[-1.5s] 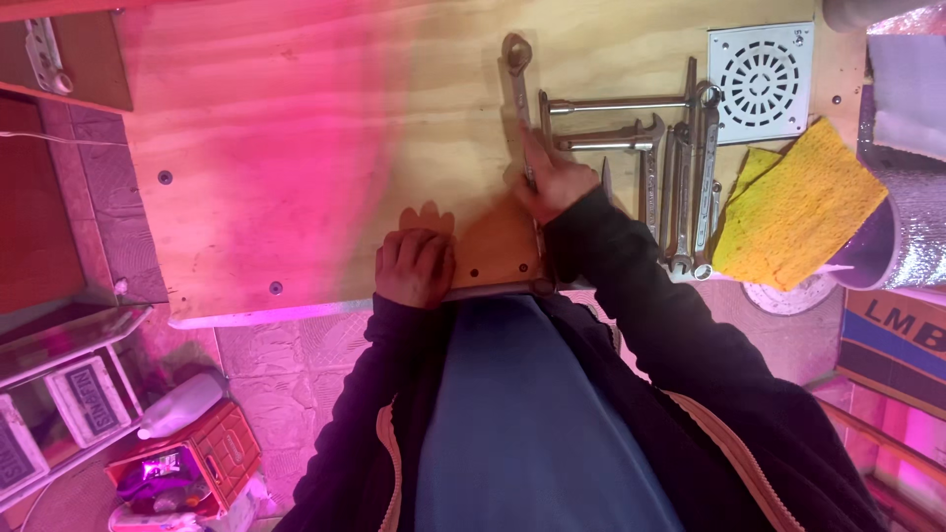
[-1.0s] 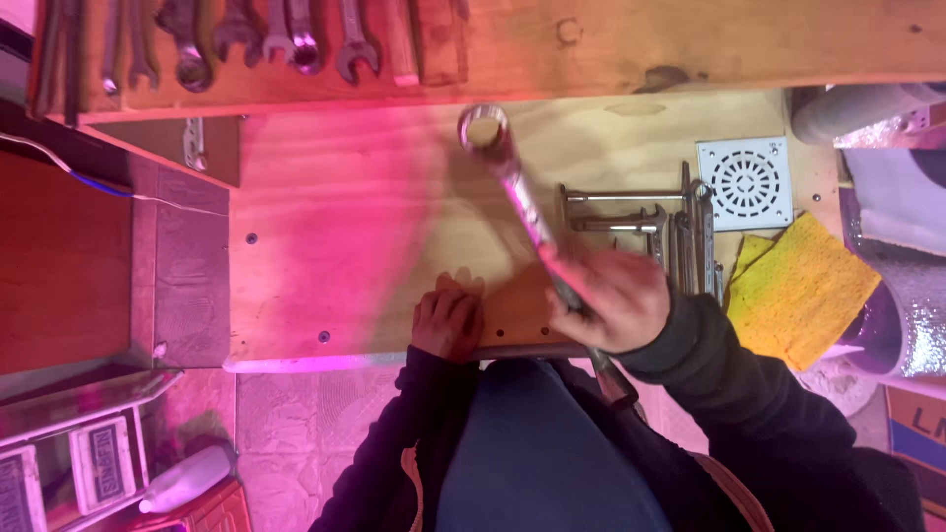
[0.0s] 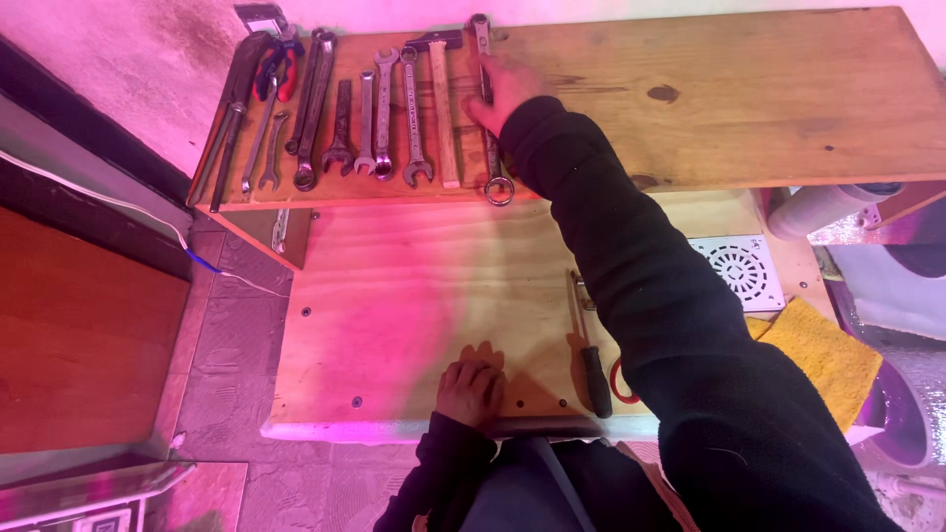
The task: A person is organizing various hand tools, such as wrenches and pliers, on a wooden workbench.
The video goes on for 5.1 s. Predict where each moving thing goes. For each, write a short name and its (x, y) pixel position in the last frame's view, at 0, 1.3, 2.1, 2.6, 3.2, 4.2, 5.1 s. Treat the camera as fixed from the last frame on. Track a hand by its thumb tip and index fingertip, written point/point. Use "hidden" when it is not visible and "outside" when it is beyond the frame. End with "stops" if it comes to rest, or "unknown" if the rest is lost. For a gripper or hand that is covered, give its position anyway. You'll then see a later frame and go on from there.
black-handled screwdriver: (588, 349) (585, 341) (566, 141) (510, 88) stops
red-handled scissors: (622, 377) (622, 377) (622, 377) (622, 377) (622, 377) (629, 374) (568, 98)
right hand: (461, 98)/(477, 55) (580, 387)/(591, 352) (554, 185)/(571, 129) (500, 102)/(510, 89) (527, 128)/(546, 83) (607, 403)/(632, 369) (546, 144)/(573, 94)

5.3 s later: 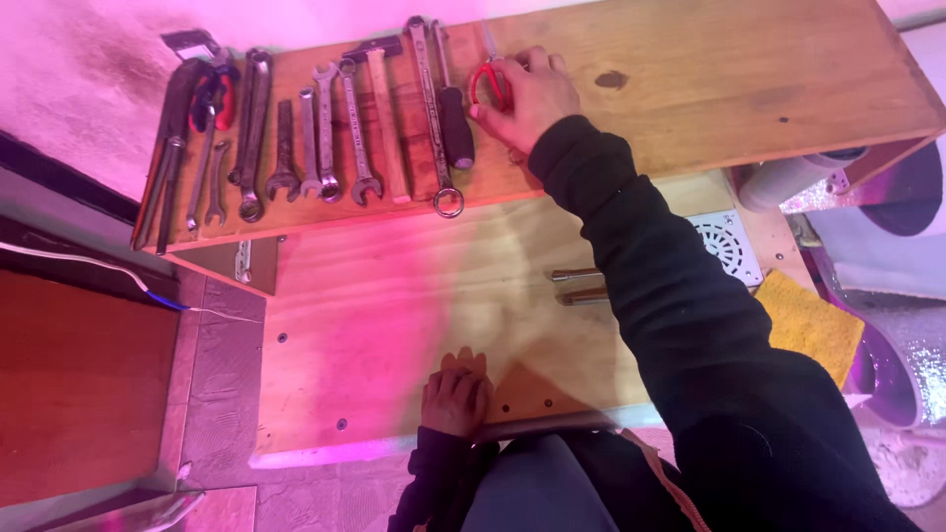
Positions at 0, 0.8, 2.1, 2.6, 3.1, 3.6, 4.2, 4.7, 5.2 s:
shiny combination wrench: (649, 338) (649, 338) (659, 349) (662, 271) (536, 80) (530, 85) (540, 95) stops
right hand: (472, 111)/(491, 68) (653, 190)/(670, 182) (652, 392)/(662, 373) (657, 322)/(665, 303) (538, 130)/(542, 98) (516, 106)/(532, 94) (627, 254)/(628, 239) (599, 291)/(603, 282) (598, 300)/(602, 288)

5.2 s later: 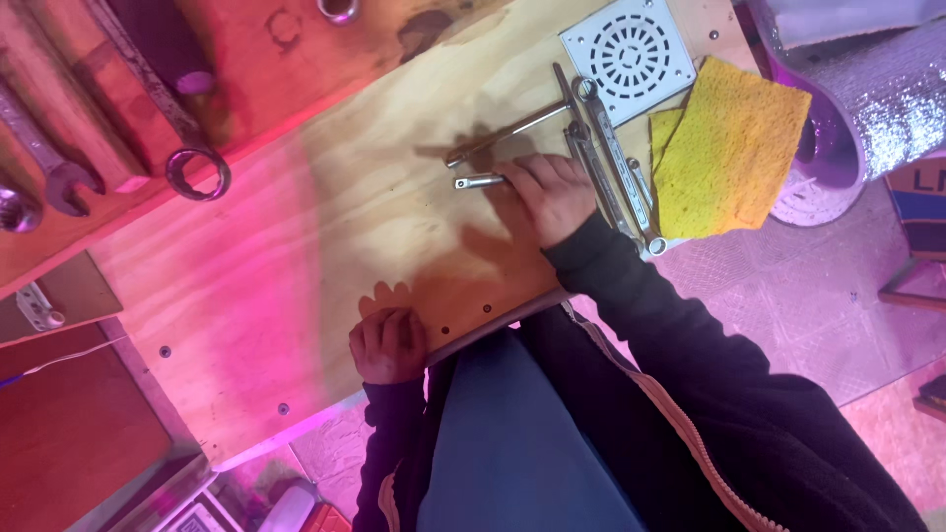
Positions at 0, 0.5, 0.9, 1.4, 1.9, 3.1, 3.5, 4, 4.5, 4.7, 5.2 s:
socket extension bar: (495, 179) outside outside outside stops
T-handle socket wrench: (517, 129) (517, 129) (517, 129) (517, 129) (517, 129) (521, 164) outside outside outside stops
right hand: (500, 186)/(501, 168) (393, 5)/outside outside outside (496, 150)/(492, 136) (525, 169)/(528, 154) outside outside outside outside (656, 172)/(664, 158)

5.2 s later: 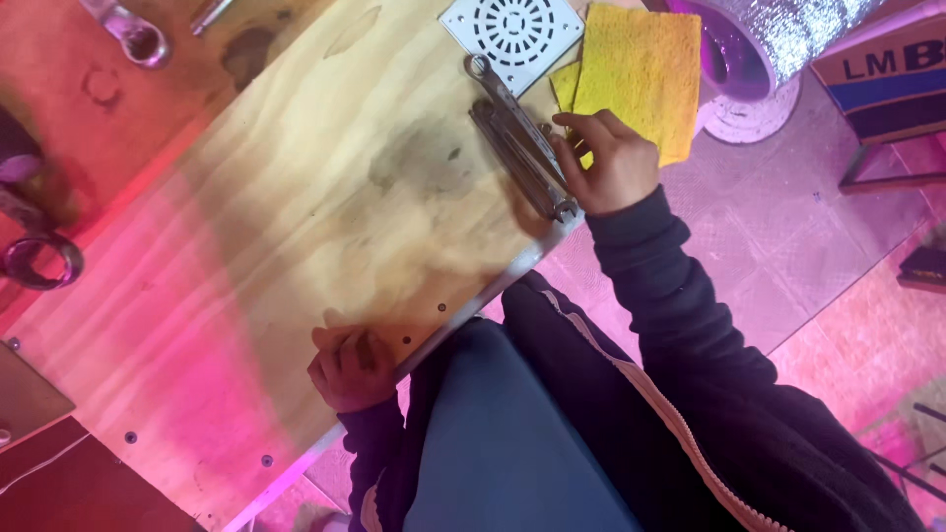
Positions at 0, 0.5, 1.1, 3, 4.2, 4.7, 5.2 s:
dark combination wrench: (525, 163) (511, 142) (493, 84) hidden hidden outside outside
L-shaped hex key: (510, 166) (510, 166) (510, 166) (510, 166) (503, 176) outside outside
right hand: (553, 137)/(557, 121) (534, 185)/(535, 163) (512, 146)/(506, 107) (537, 10)/outside (514, 215)/(517, 184) (472, 10)/outside outside

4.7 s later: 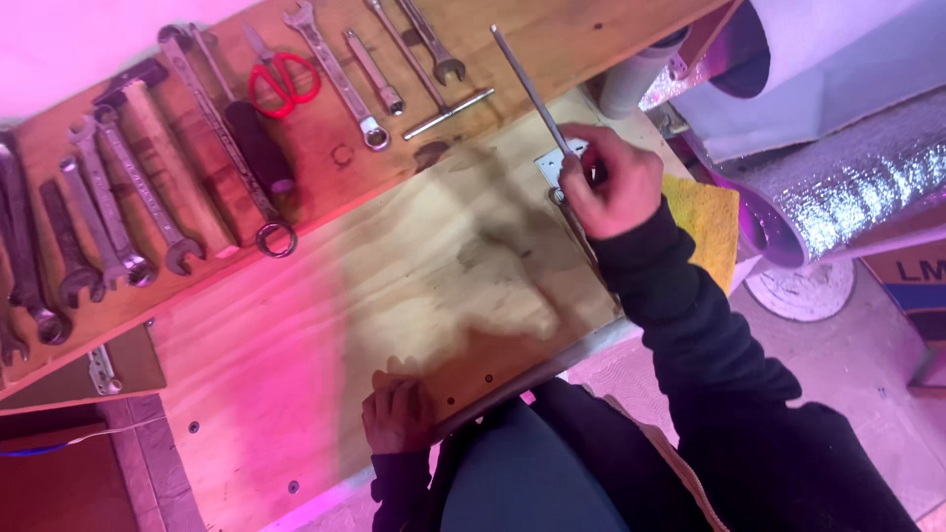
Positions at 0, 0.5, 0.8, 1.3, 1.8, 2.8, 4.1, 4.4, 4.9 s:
L-shaped hex key: (538, 103) (449, 11) (442, 13) (458, 35) stops
silver double ring wrench: (581, 241) (581, 241) (581, 241) (581, 241) (594, 244) (582, 246) outside (491, 6) (491, 6)
right hand: (574, 159)/(561, 137) (463, 36)/(480, 33) (450, 40)/(473, 38) (567, 84)/(568, 59) (609, 283)/(614, 263) (585, 292)/(604, 280) (481, 35)/(499, 21) (537, 18)/outside (654, 240)/(659, 230)

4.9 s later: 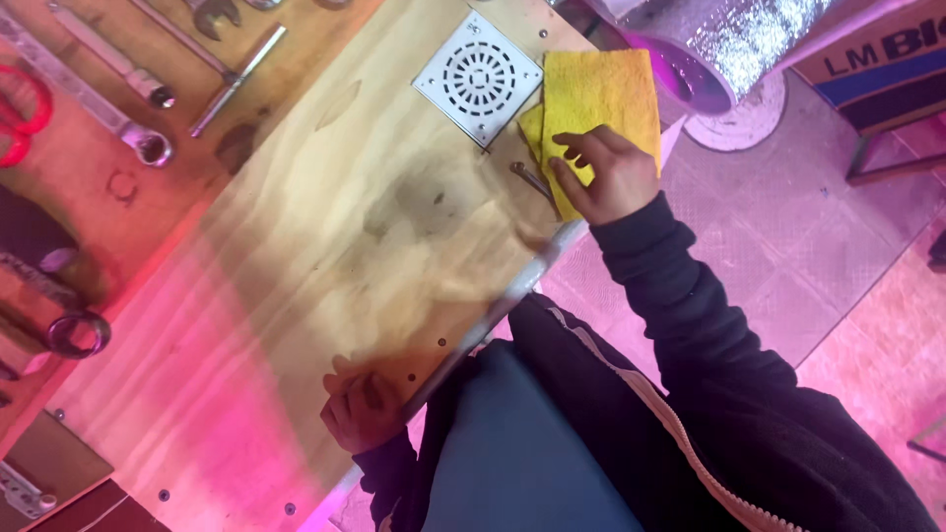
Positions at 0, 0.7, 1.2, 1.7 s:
small silver wrench: (534, 183) (525, 190) (465, 89) outside
right hand: (554, 154)/(557, 140) (523, 192)/(532, 185) (475, 106)/(474, 89) outside

